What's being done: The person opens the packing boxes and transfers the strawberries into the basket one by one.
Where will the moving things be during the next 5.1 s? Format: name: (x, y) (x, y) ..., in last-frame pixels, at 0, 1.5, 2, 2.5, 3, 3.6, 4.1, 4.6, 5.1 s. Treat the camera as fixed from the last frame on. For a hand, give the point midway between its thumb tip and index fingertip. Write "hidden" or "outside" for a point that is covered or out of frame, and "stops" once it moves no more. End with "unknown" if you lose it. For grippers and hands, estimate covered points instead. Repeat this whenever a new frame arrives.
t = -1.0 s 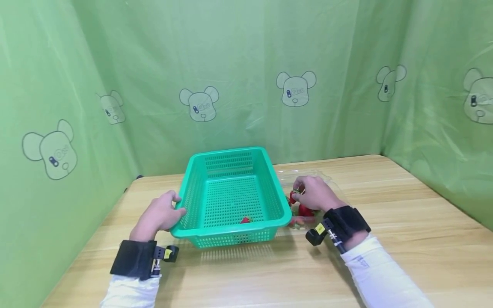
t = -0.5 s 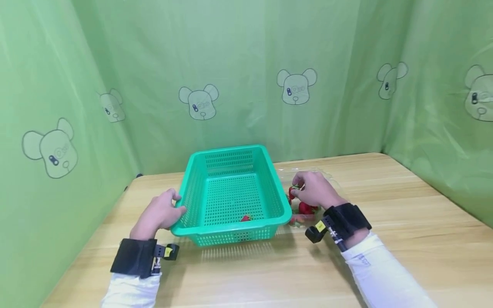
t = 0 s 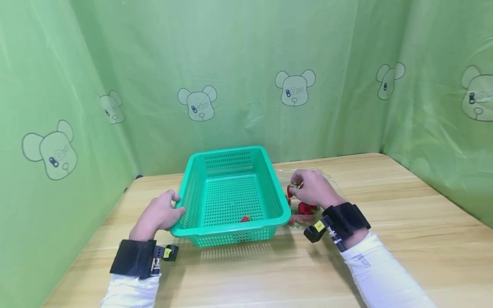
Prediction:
red strawberry: (290, 190) (287, 184) (287, 182) (285, 182) (284, 181) (278, 182) (275, 184) (271, 186) (211, 221)
right hand: (303, 187) (300, 181) (300, 180) (298, 178) (297, 177) (291, 178) (288, 180) (285, 181) (284, 181)

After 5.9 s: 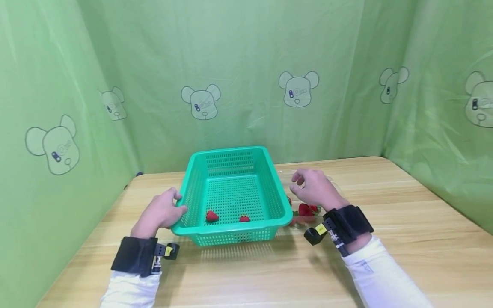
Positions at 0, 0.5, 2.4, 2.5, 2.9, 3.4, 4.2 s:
red strawberry: (304, 210) (304, 210) (300, 204) (300, 204) (299, 202) (297, 201) (295, 197)
right hand: (304, 185) (312, 197) (306, 203) (307, 202) (307, 201) (307, 198) (305, 193)

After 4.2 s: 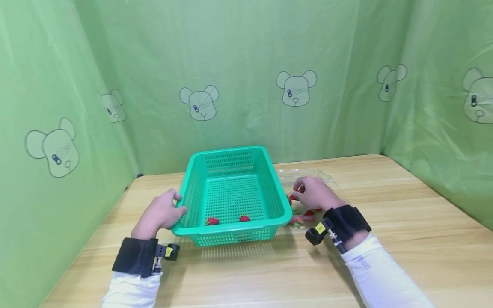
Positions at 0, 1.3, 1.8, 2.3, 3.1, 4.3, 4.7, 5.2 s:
red strawberry: (294, 196) (293, 191) (293, 189) (292, 187) (290, 184) (288, 181) (285, 182) (280, 182)
right hand: (305, 192) (305, 187) (304, 186) (303, 182) (303, 179) (302, 177) (297, 178) (293, 178)

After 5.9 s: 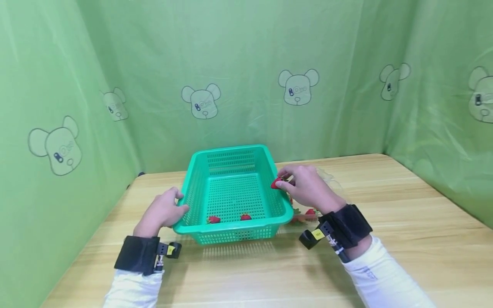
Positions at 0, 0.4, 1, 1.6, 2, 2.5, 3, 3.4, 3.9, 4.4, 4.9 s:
red strawberry: (277, 184) (273, 183) (263, 215) stops
right hand: (287, 183) (285, 182) (289, 178) (306, 178) (315, 182) (319, 187) (321, 191) (321, 196) (321, 201) (318, 198) (317, 192)

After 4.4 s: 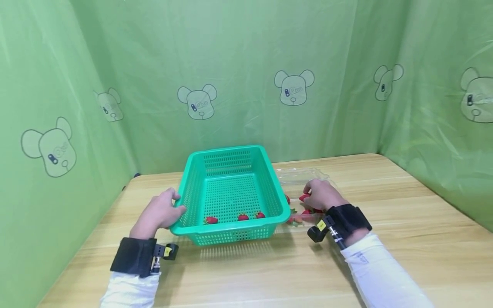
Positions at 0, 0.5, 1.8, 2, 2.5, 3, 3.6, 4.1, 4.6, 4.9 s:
red strawberry: (304, 198) (302, 193) (295, 184) (293, 183) (291, 182) (288, 181) (284, 182) (280, 183) (274, 184) (271, 185)
right hand: (315, 197) (314, 192) (305, 184) (304, 182) (301, 181) (298, 181) (295, 182) (291, 183) (286, 185) (283, 186)

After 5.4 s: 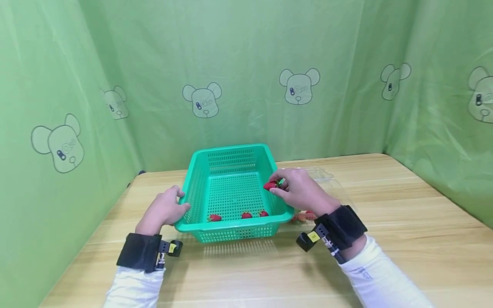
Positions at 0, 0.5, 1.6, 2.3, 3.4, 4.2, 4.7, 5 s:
red strawberry: (270, 186) (227, 196) stops
red strawberry: (310, 214) (310, 214) (310, 214) (307, 208) (303, 192) (300, 184) (298, 182) (295, 182)
right hand: (281, 187) (286, 182) (318, 209) (320, 208) (314, 192) (310, 186) (307, 184) (305, 183)

